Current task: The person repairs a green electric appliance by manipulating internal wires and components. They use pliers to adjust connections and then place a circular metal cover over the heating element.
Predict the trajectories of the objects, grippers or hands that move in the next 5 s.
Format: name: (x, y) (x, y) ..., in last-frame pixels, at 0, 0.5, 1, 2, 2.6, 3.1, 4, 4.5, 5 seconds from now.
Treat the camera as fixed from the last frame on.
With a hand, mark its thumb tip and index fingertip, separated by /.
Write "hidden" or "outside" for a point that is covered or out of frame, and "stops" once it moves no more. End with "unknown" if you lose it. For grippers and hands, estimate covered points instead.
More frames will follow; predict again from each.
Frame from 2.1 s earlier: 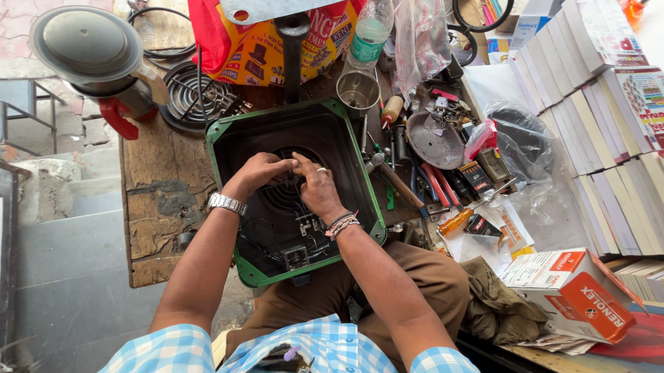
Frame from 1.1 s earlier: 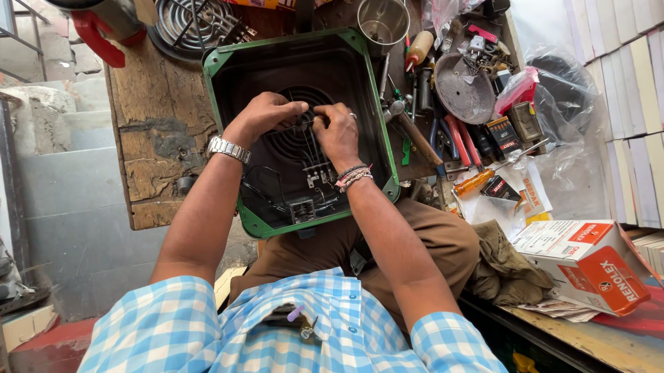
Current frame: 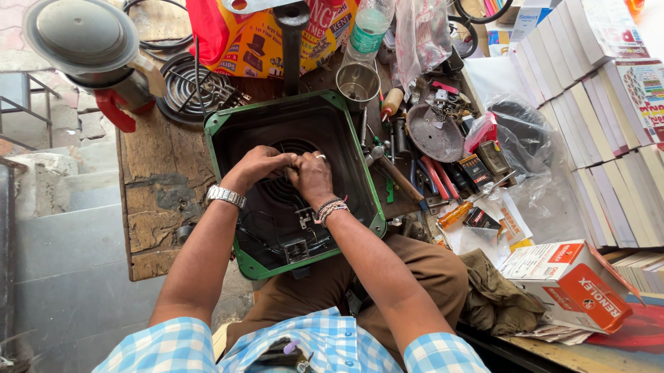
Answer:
left hand: (299, 152)/(290, 165) (300, 151)/(289, 166) (300, 152)/(289, 164) (304, 164)/(291, 162) (293, 171)/(289, 167) (291, 165)/(283, 160) stops

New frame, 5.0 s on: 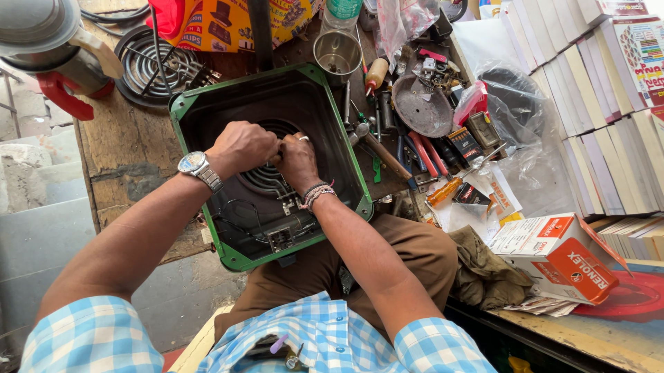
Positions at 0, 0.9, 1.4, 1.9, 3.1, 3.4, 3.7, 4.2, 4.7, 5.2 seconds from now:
right hand: (272, 156)/(276, 150) (268, 154)/(274, 151) (265, 159)/(274, 150) (267, 173)/(268, 155) (282, 156)/(274, 160) (282, 155)/(275, 158) (266, 159)/(272, 151) stops

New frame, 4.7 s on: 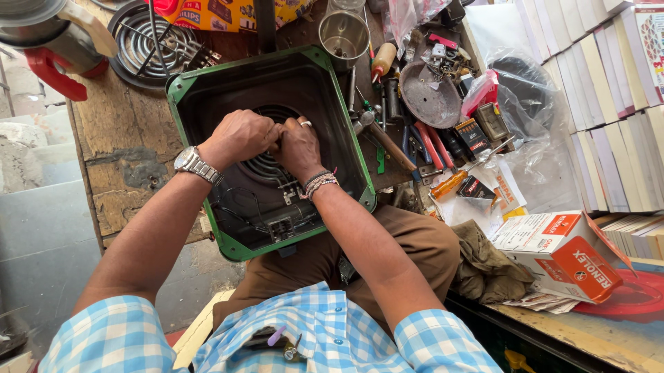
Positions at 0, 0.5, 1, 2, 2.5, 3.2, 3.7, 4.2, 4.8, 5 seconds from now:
red-handled pliers: (432, 143) (432, 143) (432, 143) (432, 143) (432, 143) (432, 143) (432, 143) (423, 139) (434, 148) (378, 138)
left hand: (280, 128)/(266, 140) (279, 128)/(264, 139) (281, 127)/(264, 137) (279, 125)/(261, 138) (280, 125)/(265, 141) (269, 138)/(265, 131) (273, 138)/(271, 132) (279, 138)/(278, 134) stops
right hand: (269, 143)/(278, 135) (269, 144)/(275, 131) (268, 145)/(273, 126) (266, 143)/(272, 124) (265, 146)/(273, 132) (386, 135)/(394, 124) (439, 139)/(448, 133) (421, 150)/(436, 139) (443, 174)/(450, 168) (407, 164)/(402, 148)

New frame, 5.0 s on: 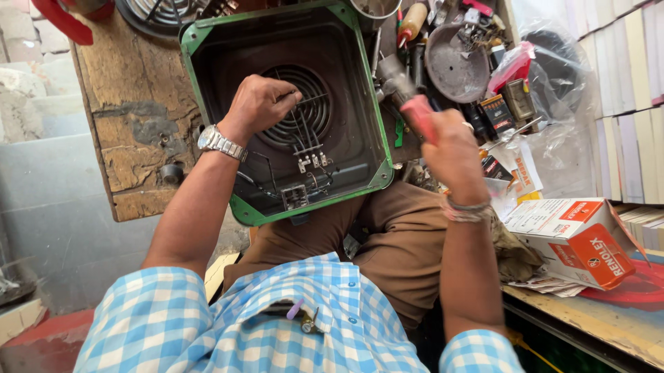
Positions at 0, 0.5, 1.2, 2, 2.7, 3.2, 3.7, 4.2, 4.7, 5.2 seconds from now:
red-handled pliers: (413, 106) (339, 98) (328, 86) (333, 103) (329, 90) (320, 120) (333, 101) (334, 96) stops
right hand: (430, 137)/(427, 120) (355, 105)/(348, 92) (351, 87)/(336, 81) (345, 113)/(348, 98) (336, 100)/(341, 88) (328, 137)/(345, 132) (352, 110)/(349, 96) (355, 103)/(346, 93) (352, 103)/(346, 93) (350, 97)/(344, 88)

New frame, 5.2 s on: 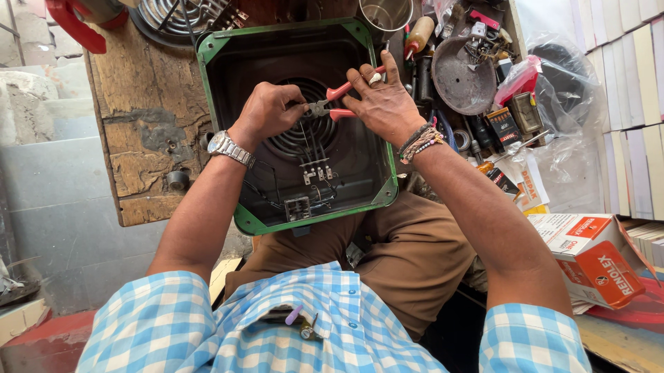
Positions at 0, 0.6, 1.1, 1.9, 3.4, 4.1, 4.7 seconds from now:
red-handled pliers: (338, 104) (336, 121) (344, 113) (336, 115) (339, 110) (348, 117) (340, 111)
right hand: (354, 108)/(349, 99) (329, 133)/(351, 119) (363, 127)/(362, 102) (359, 127)/(349, 108) (341, 122)/(356, 109) (365, 129)/(361, 106) (360, 119)/(355, 108)

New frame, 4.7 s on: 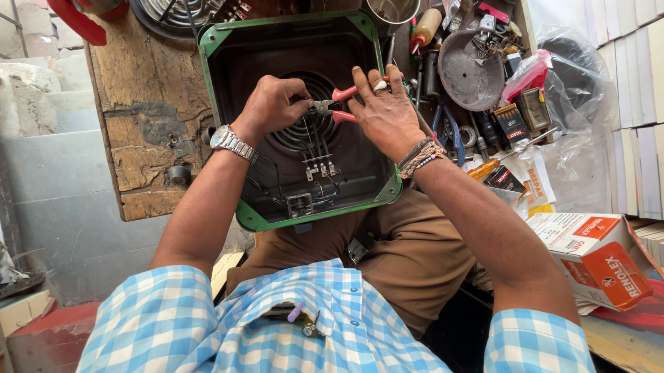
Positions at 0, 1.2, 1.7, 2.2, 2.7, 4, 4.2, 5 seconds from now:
red-handled pliers: (342, 106) (325, 136) (350, 111) (344, 106) (345, 99) (353, 118) (347, 118) (339, 123)
right hand: (364, 113)/(358, 103) (336, 155)/(351, 151) (375, 124)/(365, 99) (361, 110)/(359, 102) (367, 103)/(359, 97) (375, 135)/(369, 108) (369, 131)/(361, 104) (358, 139)/(361, 128)

